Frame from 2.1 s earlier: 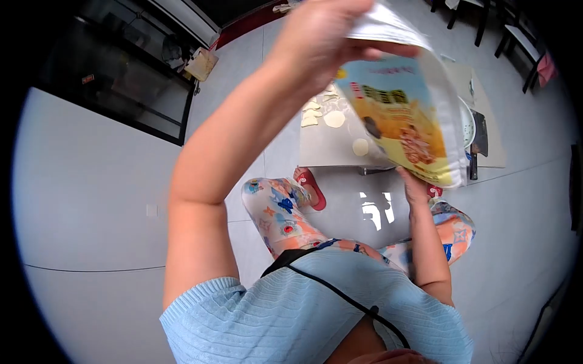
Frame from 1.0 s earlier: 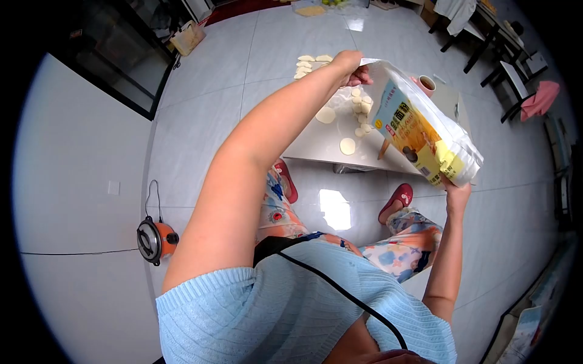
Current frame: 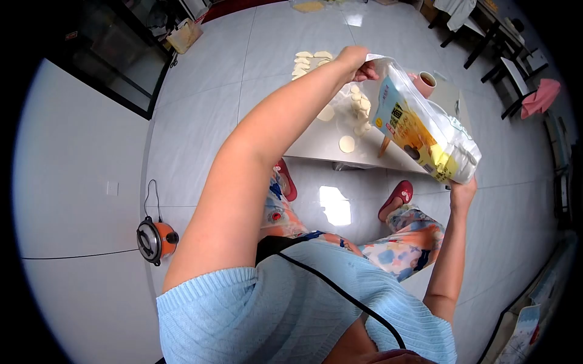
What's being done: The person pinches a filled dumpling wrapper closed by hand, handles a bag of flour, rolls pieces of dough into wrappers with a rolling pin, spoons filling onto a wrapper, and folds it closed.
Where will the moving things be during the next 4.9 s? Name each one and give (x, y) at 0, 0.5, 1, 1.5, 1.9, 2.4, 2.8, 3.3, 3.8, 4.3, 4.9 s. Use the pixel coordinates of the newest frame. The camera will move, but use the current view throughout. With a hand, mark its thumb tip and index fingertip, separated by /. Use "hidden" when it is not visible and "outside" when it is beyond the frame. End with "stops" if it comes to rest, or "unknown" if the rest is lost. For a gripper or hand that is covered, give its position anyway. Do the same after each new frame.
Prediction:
flour bag: (421, 127) (423, 126) (443, 136) (396, 84) (285, 51) (251, 97) (266, 101) (278, 93) stops
wooden rolling pin: (384, 145) (384, 145) (384, 145) (384, 145) (384, 145) (402, 115) (399, 112) (399, 92) (378, 100) (412, 93) (417, 96)
flat round dough wrapper: (347, 144) (347, 144) (347, 144) (347, 144) (347, 144) (347, 144) (347, 144) (353, 146) (340, 125) (366, 132) (366, 132)
left hand: (368, 53)/(373, 65) (396, 43)/(403, 55) (507, 122)/(488, 136) (426, 25)/(412, 28) outside (234, 83)/(228, 83) (252, 88)/(246, 92) (353, 139)/(349, 133) (338, 123)/(334, 121) (370, 159)/(374, 138) (354, 150)/(357, 128)
right hand: (450, 172)/(458, 161) (439, 182)/(449, 172) (405, 182)/(401, 168) (363, 152)/(363, 139) (373, 147)/(369, 143) (391, 138)/(403, 129) (399, 132)/(402, 131) (400, 118)/(400, 118) (371, 120)/(369, 121) (402, 110)/(400, 109) (409, 115)/(406, 114)

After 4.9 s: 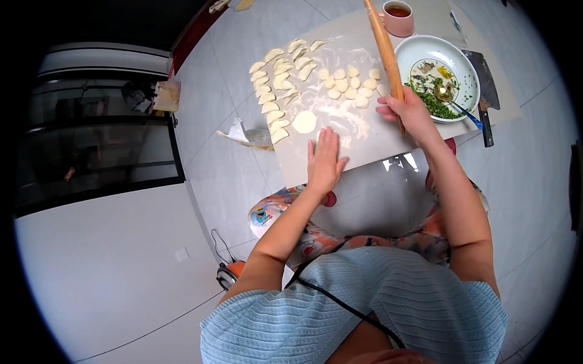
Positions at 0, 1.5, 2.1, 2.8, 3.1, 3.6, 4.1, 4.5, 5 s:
wooden rolling pin: (387, 56) (353, 131) (347, 126) (350, 134) (355, 143) (359, 151) (349, 131) (344, 122) (355, 134)
left hand: (347, 161)/(338, 136) (328, 120)/(310, 104) (321, 107)/(300, 94) (345, 128)/(341, 121) (348, 134)/(344, 127) (331, 149)/(334, 143) (319, 124)/(296, 113) (306, 100)/(281, 96) (350, 127)/(345, 120)
right hand: (388, 96)/(386, 91) (378, 136)/(372, 118) (372, 119)/(376, 91) (373, 137)/(369, 117) (379, 137)/(376, 130) (383, 146)/(379, 138) (368, 124)/(368, 98) (367, 113)/(371, 90) (375, 135)/(370, 123)

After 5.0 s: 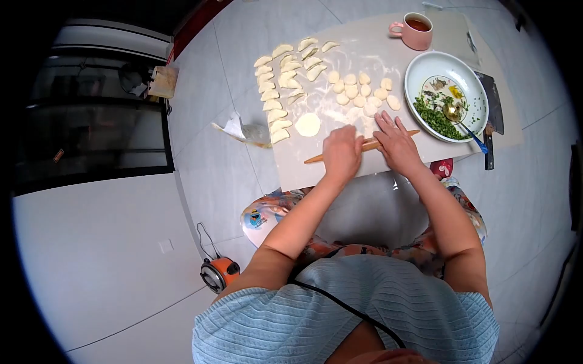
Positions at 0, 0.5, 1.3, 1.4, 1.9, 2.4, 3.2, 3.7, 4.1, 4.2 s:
wooden rolling pin: (364, 146) (361, 153) (351, 139) (353, 141) (354, 148) (360, 152) (361, 161) (366, 161) (360, 139) (359, 133)
flat round dough wrapper: (359, 138) (353, 149) (353, 149) (353, 149) (353, 149) (355, 148) (309, 129) (309, 129) hidden hidden
small dough piece: (343, 98) (343, 98) (343, 98) (343, 98) (343, 98) (343, 98) (342, 99) (360, 146) stops
left hand: (357, 136)/(352, 128) (334, 159)/(319, 140) (318, 129)/(299, 114) (320, 131)/(302, 115) (322, 152)/(304, 135) (352, 146)/(346, 133) (337, 105)/(334, 95) (352, 150)/(346, 140) (336, 120)/(315, 105) (333, 107)/(311, 93)
right hand: (380, 146)/(377, 134) (380, 150)/(376, 138) (368, 136)/(373, 108) (378, 137)/(384, 110) (382, 144)/(385, 116) (386, 154)/(380, 135) (390, 151)/(381, 144) (394, 153)/(386, 145) (381, 137)/(382, 119) (378, 129)/(383, 108)

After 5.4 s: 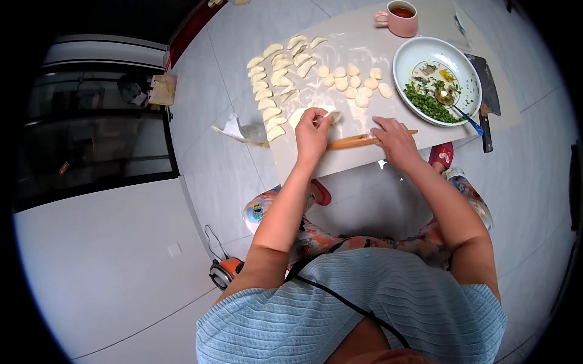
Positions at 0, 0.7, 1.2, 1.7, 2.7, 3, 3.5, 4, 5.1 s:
wooden rolling pin: (357, 141) (360, 149) (360, 146) (354, 141) (356, 150) (360, 154) (356, 132) (359, 139) (362, 152)
small dough piece: (332, 117) (348, 139) (348, 139) (348, 139) (350, 134) (355, 137) (355, 137) (355, 137) hidden
left hand: (330, 118)/(325, 116) (334, 149)/(321, 129) (338, 153)/(320, 132) (330, 147)/(311, 130) (344, 136)/(342, 131) (330, 144)/(331, 138) (332, 132)/(312, 113) (338, 143)/(324, 125) (353, 135)/(340, 109)
right hand: (380, 143)/(377, 133) (381, 147)/(374, 135) (381, 149)/(378, 116) (373, 136)/(374, 106) (386, 140)/(378, 136) (389, 144)/(382, 140) (378, 129)/(381, 104) (379, 137)/(379, 110) (388, 142)/(379, 138)

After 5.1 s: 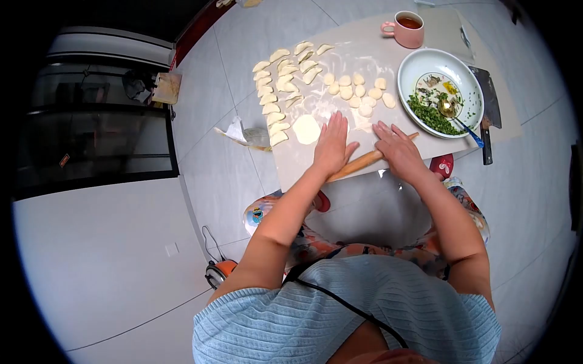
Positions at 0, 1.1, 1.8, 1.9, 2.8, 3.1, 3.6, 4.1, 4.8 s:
wooden rolling pin: (364, 161) (361, 160) (362, 139) (365, 133) (359, 134) (362, 151) (361, 134) (355, 146) (357, 154)
small dough piece: hidden (350, 142) (327, 112) (325, 113) (353, 146) stops
left hand: (356, 144)/(344, 118) (340, 134)/(337, 134) (328, 116)/(325, 104) (325, 115)/(320, 102) (333, 109)/(316, 90) (330, 147)/(314, 128) (339, 107)/(323, 89) (335, 150)/(317, 131) (340, 165)/(327, 146)
right hand: (390, 152)/(382, 148) (388, 161)/(383, 153) (390, 148)/(387, 140) (393, 144)/(391, 136) (378, 133)/(381, 110) (377, 153)/(381, 124) (380, 132)/(390, 104) (364, 137)/(367, 106) (373, 144)/(377, 114)

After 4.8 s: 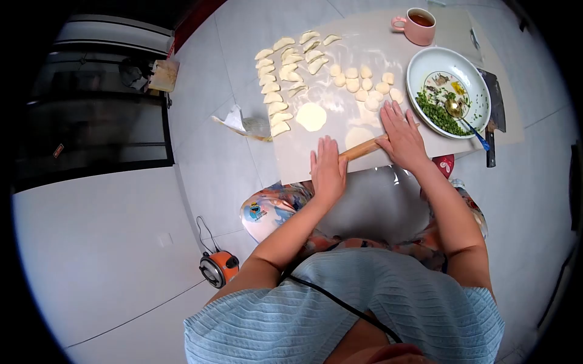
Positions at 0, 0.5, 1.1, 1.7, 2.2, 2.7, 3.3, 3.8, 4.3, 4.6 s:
wooden rolling pin: (363, 149) (369, 150) (368, 154) (370, 153) (371, 154) (371, 169) (374, 169) (378, 168) (385, 166) (385, 166)
small dough piece: (360, 138) (360, 136) (334, 131) (313, 127) stops
small dough piece: (340, 79) (340, 79) (340, 79) (340, 79) (340, 79) (340, 79) (358, 122) (363, 126) (367, 130) (369, 127)
left hand: (344, 159)/(332, 139) (355, 140)/(350, 135) (332, 100)/(310, 91) (356, 101)/(338, 93) (360, 119)/(343, 106) (370, 133)/(361, 108) (357, 126)/(359, 120) (394, 121)/(382, 91) (367, 129)/(362, 121) (368, 132)/(366, 125)
right hand: (380, 139)/(385, 109) (386, 145)/(384, 139) (389, 148)/(386, 144) (394, 147)/(386, 143) (394, 149)/(386, 145) (390, 161)/(385, 155) (392, 159)/(388, 155) (396, 163)/(392, 161) (403, 160)/(399, 158) (404, 160)/(399, 158)

